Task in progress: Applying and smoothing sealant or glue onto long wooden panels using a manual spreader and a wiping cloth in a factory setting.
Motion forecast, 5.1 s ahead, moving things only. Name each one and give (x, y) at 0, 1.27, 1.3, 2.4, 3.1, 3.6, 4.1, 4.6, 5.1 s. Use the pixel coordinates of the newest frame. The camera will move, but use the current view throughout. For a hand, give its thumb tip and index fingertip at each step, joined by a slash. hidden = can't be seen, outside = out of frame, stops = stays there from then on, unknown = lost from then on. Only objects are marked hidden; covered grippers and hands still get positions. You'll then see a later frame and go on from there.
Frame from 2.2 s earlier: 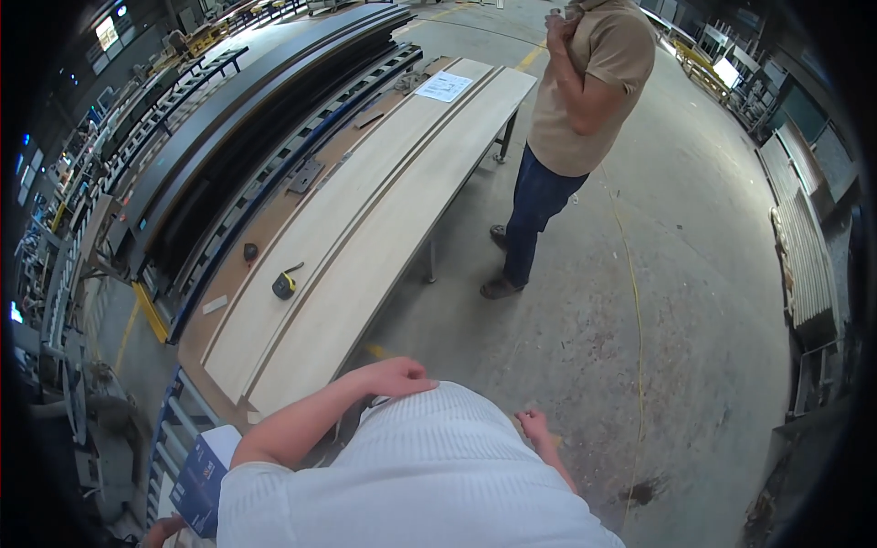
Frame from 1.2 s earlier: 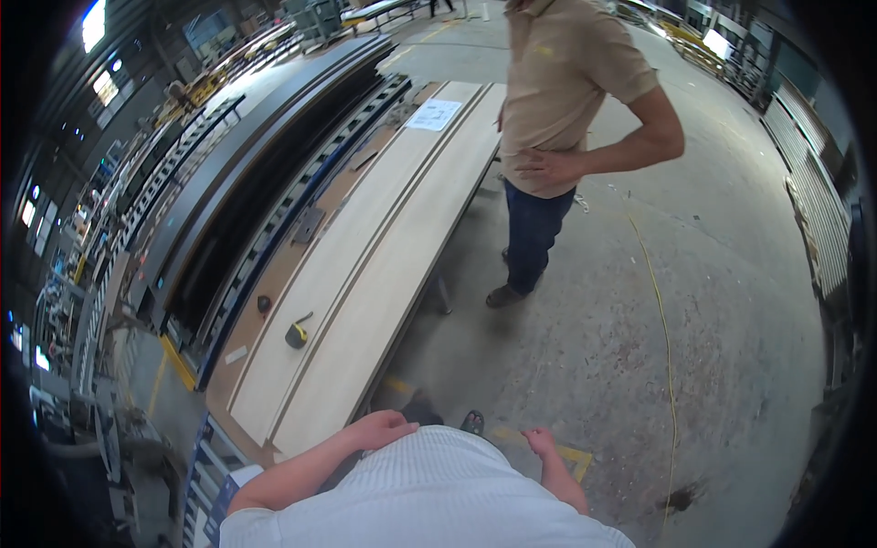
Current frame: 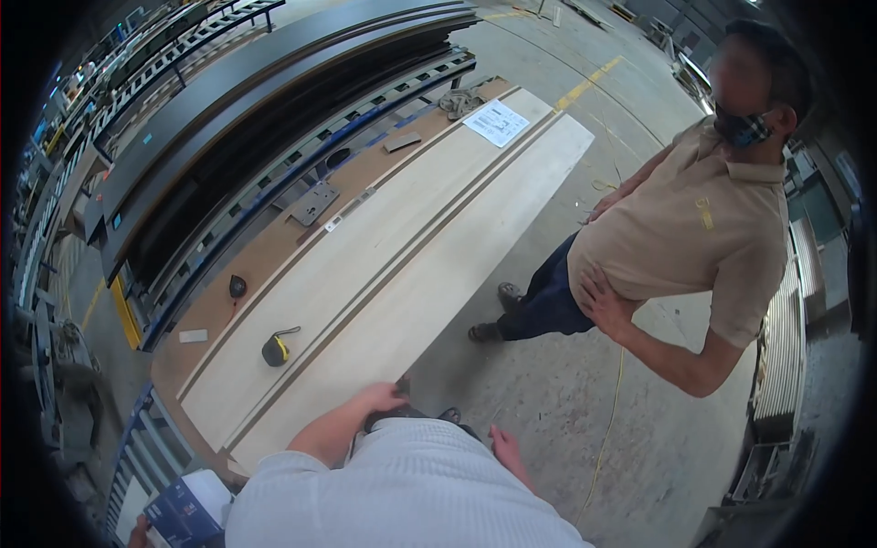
small pale square spreader: (495, 419) (525, 425) (524, 421) (463, 454) hidden hidden hidden hidden hidden
left hand: (402, 403)/(395, 393) (401, 442)/(391, 439) (397, 446)/(387, 444) (294, 435)/(286, 429) (197, 341)/(188, 338) (198, 343)/(186, 343) (253, 376)/(253, 380) (331, 446)/(330, 450) (382, 514)/(373, 516)
right hand: (491, 429)/(490, 437) (525, 420)/(523, 431) (523, 414)/(523, 426) (461, 449)/(458, 447) (488, 479)/(488, 478) (471, 467)/(471, 464) (459, 459)/(460, 454) (473, 436)/(472, 431) (521, 470)/(519, 473)

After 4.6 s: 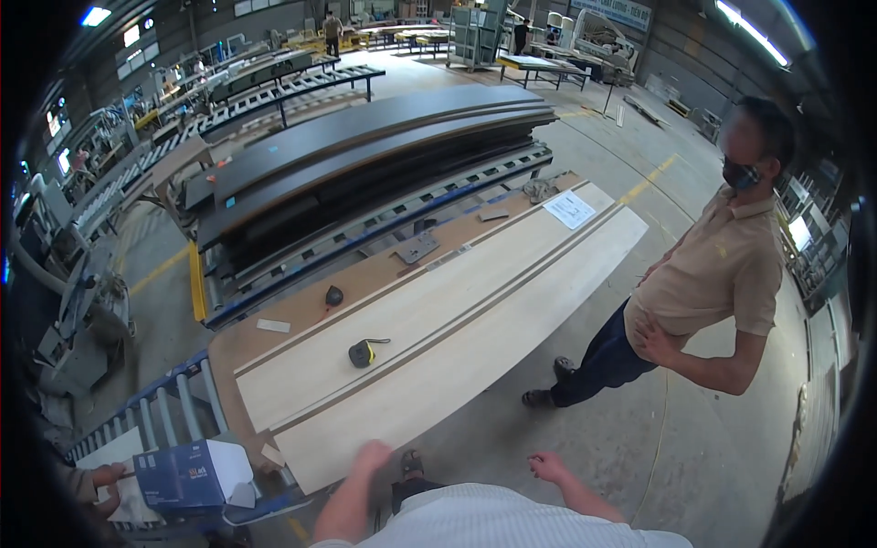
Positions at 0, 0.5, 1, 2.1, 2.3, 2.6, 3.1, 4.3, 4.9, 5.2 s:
left hand: (391, 449)/(385, 455) (415, 530)/(402, 533) (440, 505)/(428, 504) (363, 526)/(359, 526) (350, 542)/(347, 542) outside (364, 478)/(368, 481) (393, 501)/(393, 485) (351, 530)/(345, 529) (366, 516)/(360, 512)
right hand: (529, 460)/(528, 458) (560, 513)/(557, 517) (558, 510)/(556, 512) (488, 507)/(490, 502) (480, 503)/(483, 506) (460, 499)/(463, 497) (488, 524)/(488, 523) (486, 521)/(486, 520) (487, 514)/(488, 512) (481, 516)/(483, 513)

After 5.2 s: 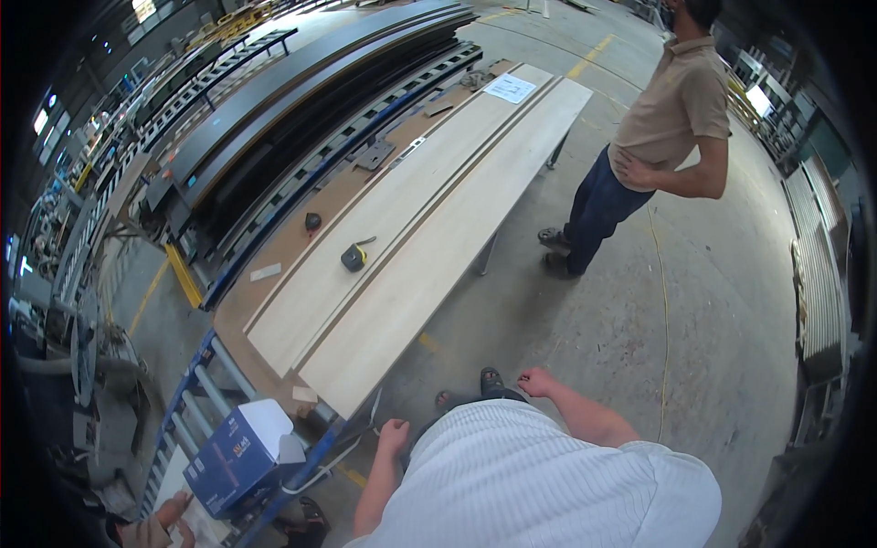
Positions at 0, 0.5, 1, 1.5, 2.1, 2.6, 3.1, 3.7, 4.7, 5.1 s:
small pale square spreader: hidden hidden hidden hidden hidden hidden (341, 442) (361, 417) hidden hidden
left hand: (409, 422)/(402, 422) (396, 430)/(390, 432) (403, 428)/(396, 429) (400, 429)/(394, 430) (400, 429)/(394, 431) (404, 423)/(398, 424) (439, 381)/(433, 375) (417, 394)/(415, 395) (439, 378)/(429, 375) (443, 373)/(432, 377)
right hand: (517, 383)/(519, 381) (522, 388)/(522, 385) (514, 385)/(518, 383) (514, 385)/(519, 386) (515, 386)/(520, 385) (511, 382)/(515, 382) (345, 449)/(348, 445) (374, 425)/(380, 417) (523, 305)/(526, 302) (555, 317)/(554, 311)

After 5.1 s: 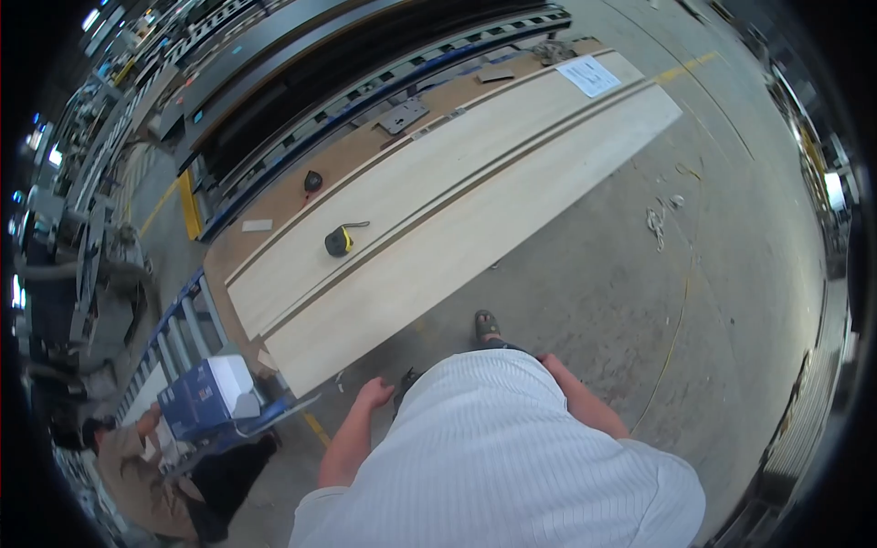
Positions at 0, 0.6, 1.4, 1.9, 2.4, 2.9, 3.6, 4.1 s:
small pale square spreader: hidden (529, 270) (561, 292) (534, 305) (522, 253) (494, 226) (515, 186) (533, 191)
left hand: (395, 384)/(385, 381) (440, 391)/(434, 397) (439, 356)/(426, 359) (438, 352)/(427, 356) (420, 336)/(411, 342) (405, 302)/(401, 309) (482, 292)/(470, 299) (443, 175)/(422, 171)
right hand: (530, 367)/(534, 355) (529, 270)/(525, 268) (558, 292)/(559, 292) (536, 309)/(532, 304) (524, 258)/(524, 253) (502, 230)/(495, 230) (515, 192)/(512, 187) (526, 173)/(523, 166)

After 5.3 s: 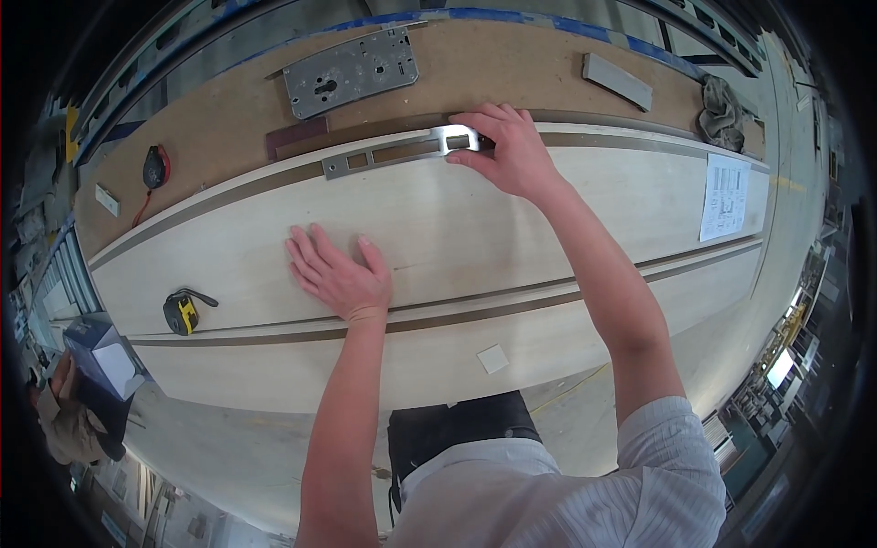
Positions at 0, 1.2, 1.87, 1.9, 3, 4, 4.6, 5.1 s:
slotted metal strike plate: (407, 149) (410, 193) (412, 177) (410, 173) (404, 152) (401, 180) stops
right hand: (455, 157)/(458, 120) (467, 182)/(466, 175) (468, 166)/(468, 151) (468, 163)/(469, 148) (467, 145)/(459, 132) (473, 163)/(477, 134) (402, 185)/(437, 134) (464, 165)/(496, 124)

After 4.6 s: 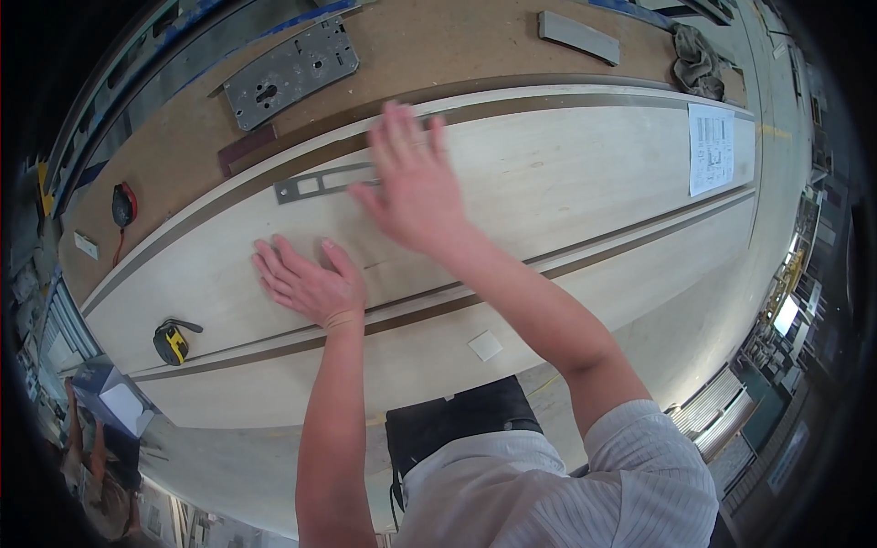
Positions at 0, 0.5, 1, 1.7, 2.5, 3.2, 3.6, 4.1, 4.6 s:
right hand: (357, 181)/(386, 121) (420, 149)/(448, 100) (350, 178)/(350, 138) (370, 136)/(383, 111) (359, 135)/(374, 111) (357, 139)/(375, 114) (365, 132)/(378, 109) (377, 113)/(386, 103) (363, 134)/(377, 112)

